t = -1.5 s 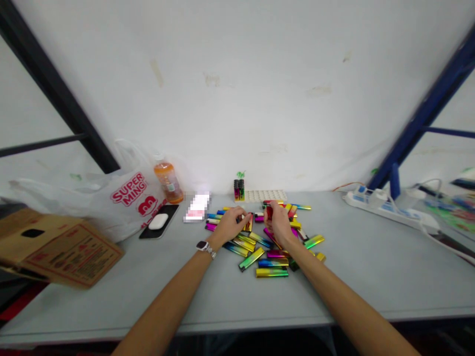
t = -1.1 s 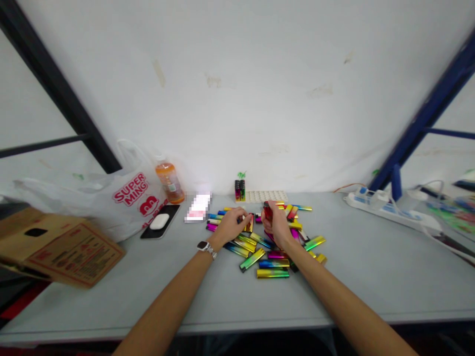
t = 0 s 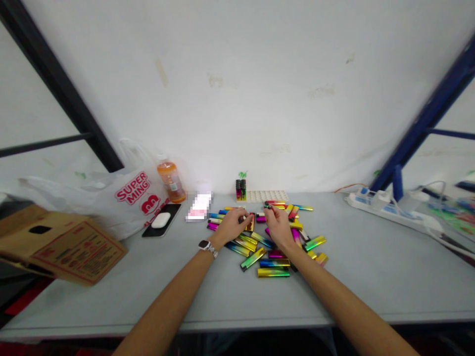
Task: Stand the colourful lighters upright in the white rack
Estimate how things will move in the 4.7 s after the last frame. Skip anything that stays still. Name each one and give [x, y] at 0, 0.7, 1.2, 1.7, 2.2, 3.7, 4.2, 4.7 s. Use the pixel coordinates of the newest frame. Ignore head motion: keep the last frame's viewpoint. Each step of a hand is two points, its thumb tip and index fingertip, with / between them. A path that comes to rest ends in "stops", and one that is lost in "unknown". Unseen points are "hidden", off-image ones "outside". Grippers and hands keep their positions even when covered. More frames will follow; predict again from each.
red and gold lighter: hidden [259, 208] [251, 186] [249, 187] hidden [248, 186] stops
left hand: [253, 216]/[249, 224] [260, 207]/[258, 205] [255, 182]/[257, 180] [251, 183]/[253, 182] [249, 181]/[250, 184] [246, 215]/[250, 219] stops
right hand: [265, 209]/[270, 220] [260, 209]/[261, 211] [266, 206]/[269, 201] [266, 210]/[266, 204] [268, 212]/[266, 210] [266, 198]/[263, 213] [268, 203]/[267, 220] [263, 201]/[262, 209]

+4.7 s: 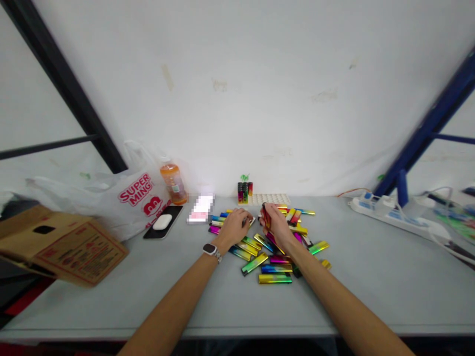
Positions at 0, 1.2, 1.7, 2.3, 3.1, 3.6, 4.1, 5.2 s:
red and gold lighter: [266, 217] [265, 220] [260, 216] [253, 189] stops
left hand: [248, 219]/[252, 222] [249, 219]/[253, 221] [262, 213]/[262, 210] [255, 183]/[255, 184] [253, 186]/[254, 185] [253, 190]/[253, 188] [240, 211]/[246, 213] [244, 220]/[249, 224]
right hand: [266, 204]/[264, 213] [261, 214]/[264, 224] [263, 209]/[263, 216] [266, 210]/[268, 205] [269, 208]/[268, 208] [268, 221]/[267, 220] [262, 221]/[262, 220] [263, 212]/[269, 222]

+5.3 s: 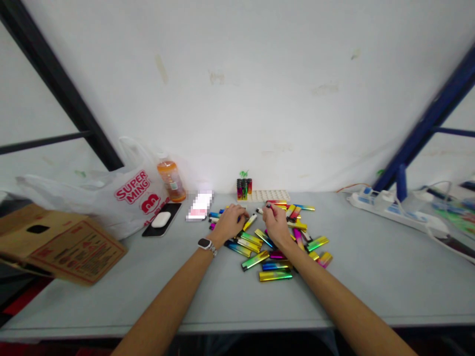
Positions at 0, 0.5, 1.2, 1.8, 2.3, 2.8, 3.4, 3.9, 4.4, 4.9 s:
magenta and gold lighter: [268, 210] [267, 210] [268, 210] [268, 212] [267, 212] [262, 211] [261, 202] [260, 211] [263, 215] [263, 205]
left hand: [244, 216]/[249, 220] [244, 217]/[249, 220] [244, 217]/[249, 220] [244, 217]/[249, 220] [244, 216]/[249, 220] [255, 210]/[259, 202] [260, 193]/[261, 191] [259, 203]/[259, 207] [249, 201]/[250, 204] [259, 202]/[257, 204]

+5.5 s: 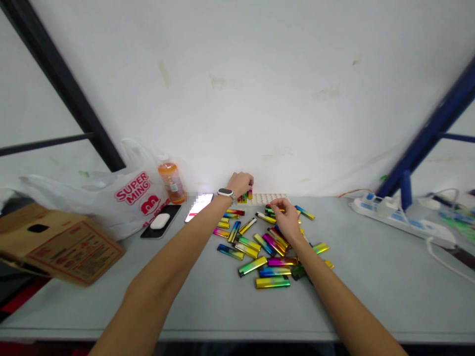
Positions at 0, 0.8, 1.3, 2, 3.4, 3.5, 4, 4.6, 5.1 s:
left hand: [251, 187]/[251, 187] [252, 187]/[253, 187] [252, 186]/[254, 187] [251, 188]/[254, 189] [253, 214]/[259, 215] [255, 214]/[262, 216] stops
right hand: [272, 204]/[271, 205] [282, 218]/[280, 216] [267, 246]/[264, 244] [263, 216]/[264, 214] [265, 200]/[264, 221] [266, 203]/[265, 221] stops

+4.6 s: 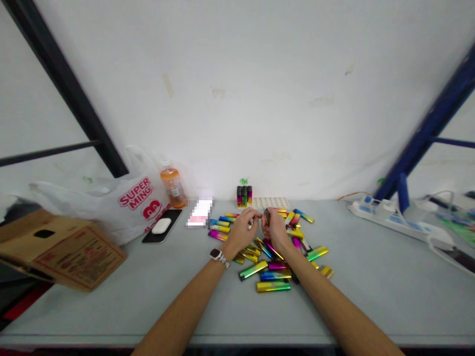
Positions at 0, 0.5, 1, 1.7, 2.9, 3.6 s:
gold lighter: [266, 218] [267, 217] [258, 212] [251, 197] stops
green and gold lighter: hidden hidden hidden hidden [274, 215] [265, 209]
yellow and green lighter: [273, 287] [273, 287] [273, 287] [273, 287] [277, 285] [272, 255]
blue and gold lighter: [231, 255] [231, 255] [231, 255] [231, 255] [231, 255] [219, 254]
left hand: [256, 219]/[262, 220] [257, 220]/[262, 222] [260, 212]/[258, 210] [254, 193]/[256, 192] [287, 274]/[282, 238] [278, 237]/[274, 228]
right hand: [267, 208]/[266, 224] [267, 208]/[265, 224] [260, 210]/[261, 216] [265, 210]/[266, 207] [277, 207]/[274, 213] [269, 202]/[265, 207]

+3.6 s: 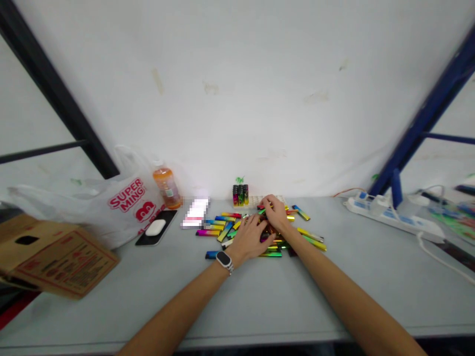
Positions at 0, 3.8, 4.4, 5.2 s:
green and gold lighter: [262, 208] [263, 218] [251, 202] [245, 198]
left hand: [275, 235]/[271, 226] [256, 213]/[257, 215] [253, 197]/[251, 194] [249, 195]/[250, 192]
right hand: [266, 200]/[262, 206] [264, 205]/[261, 220] [261, 209]/[260, 203] [267, 210]/[266, 206]

